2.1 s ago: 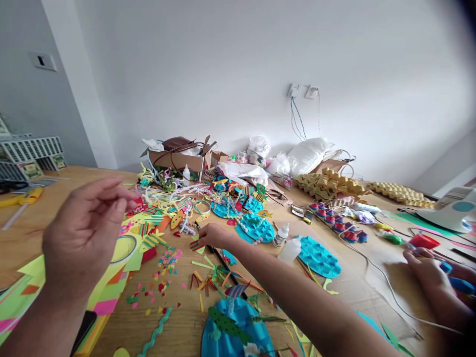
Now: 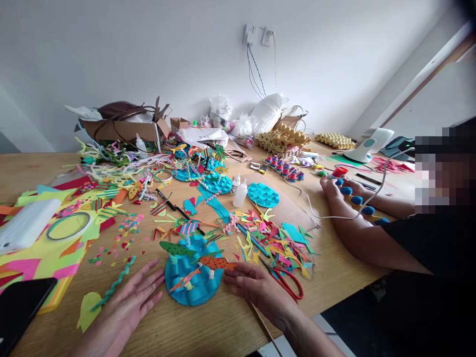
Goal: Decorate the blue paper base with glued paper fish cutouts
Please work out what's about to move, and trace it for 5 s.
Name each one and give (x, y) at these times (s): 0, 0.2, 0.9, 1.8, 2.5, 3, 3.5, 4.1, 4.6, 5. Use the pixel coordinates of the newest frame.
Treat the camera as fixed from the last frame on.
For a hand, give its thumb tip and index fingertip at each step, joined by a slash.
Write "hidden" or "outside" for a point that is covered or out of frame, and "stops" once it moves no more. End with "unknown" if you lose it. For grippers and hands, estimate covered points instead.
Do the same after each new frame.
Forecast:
blue round base decorated with paper fish: (193, 271) (193, 271) (193, 271) (194, 274) (193, 276) (201, 235) (201, 189) (189, 190) (187, 192) (185, 191)
right hand: (236, 279)/(232, 267) (234, 280)/(228, 267) (235, 275)/(230, 264) (220, 272)/(216, 264) (217, 271)/(221, 266) (225, 236)/(225, 228) (214, 197)/(221, 195) (201, 194)/(206, 191) (199, 195)/(203, 191) (199, 197)/(201, 192)

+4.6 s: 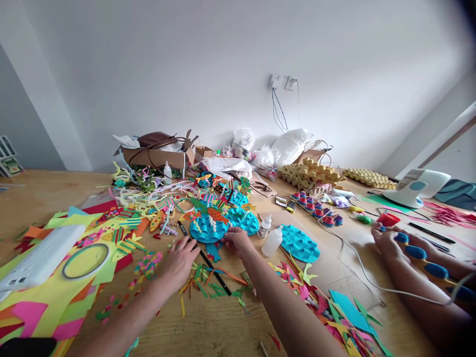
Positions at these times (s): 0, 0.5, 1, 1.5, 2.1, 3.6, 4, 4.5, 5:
left hand: (185, 257)/(200, 251) (183, 257)/(200, 250) (184, 236)/(190, 227) (192, 232)/(196, 224) (193, 238)/(202, 232) (191, 240)/(202, 235) (191, 238)/(202, 232) (190, 238)/(200, 232) (192, 239)/(204, 234)
right hand: (223, 235)/(227, 231) (223, 237)/(225, 232) (220, 238)/(223, 230) (222, 240)/(222, 233) (219, 240)/(221, 230) (222, 241)/(223, 232) (226, 239)/(225, 230) (232, 234)/(231, 233) (221, 254)/(217, 252)

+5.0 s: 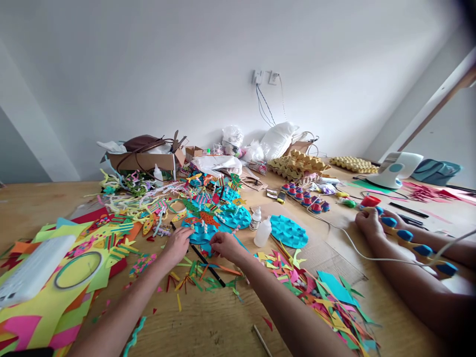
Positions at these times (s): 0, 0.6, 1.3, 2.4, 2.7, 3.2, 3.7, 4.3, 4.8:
left hand: (185, 238)/(197, 232) (184, 238)/(195, 234) (179, 213)/(186, 213) (199, 209)/(200, 217) stops
right hand: (214, 249)/(210, 248) (221, 232)/(217, 231) (221, 220)/(216, 218) (216, 234)/(202, 226) (214, 237)/(202, 228) (213, 233)/(200, 221) (214, 231)/(201, 223) (222, 225)/(210, 219) (218, 221)/(206, 215)

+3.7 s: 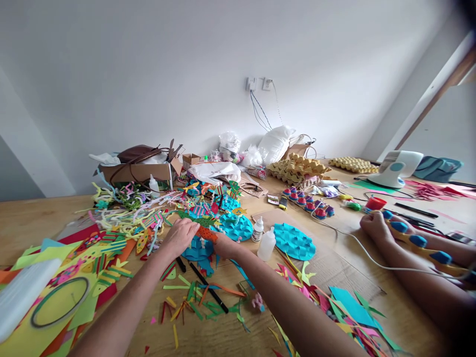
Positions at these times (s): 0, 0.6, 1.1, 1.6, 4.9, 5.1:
right hand: (214, 245)/(200, 236) (222, 238)/(209, 232) (218, 234)/(204, 228) unknown

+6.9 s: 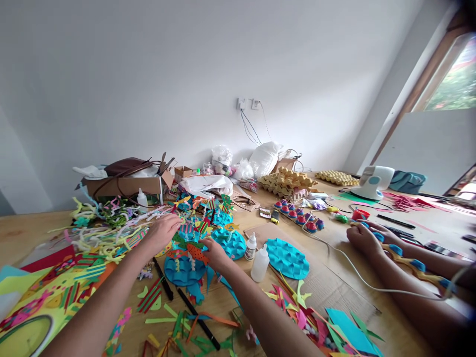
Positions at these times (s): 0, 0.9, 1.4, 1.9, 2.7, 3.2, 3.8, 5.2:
left hand: (179, 223)/(184, 224) (167, 243)/(177, 234) outside (148, 299)/(163, 293) (177, 305)/(192, 291) (180, 298)/(192, 289) (183, 298)/(194, 295) (183, 297)/(193, 294)
right hand: (205, 254)/(197, 242) (235, 316)/(217, 297) outside unknown

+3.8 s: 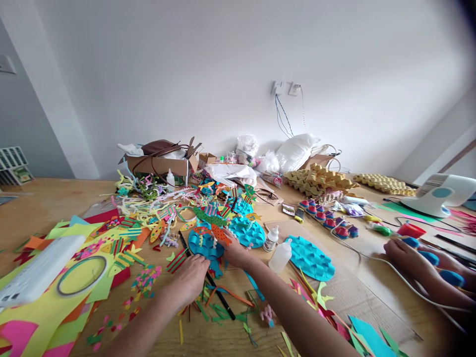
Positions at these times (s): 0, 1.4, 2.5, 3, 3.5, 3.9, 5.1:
left hand: (205, 269)/(213, 270) (205, 269)/(212, 269) (185, 234)/(190, 237) (197, 255)/(201, 262) (200, 264)/(205, 269) (201, 264)/(205, 269) (199, 260)/(208, 263)
right hand: (224, 253)/(210, 239) (225, 252)/(211, 235) (213, 236)/(212, 235) (211, 235)/(212, 239) (213, 235)/(213, 238) stops

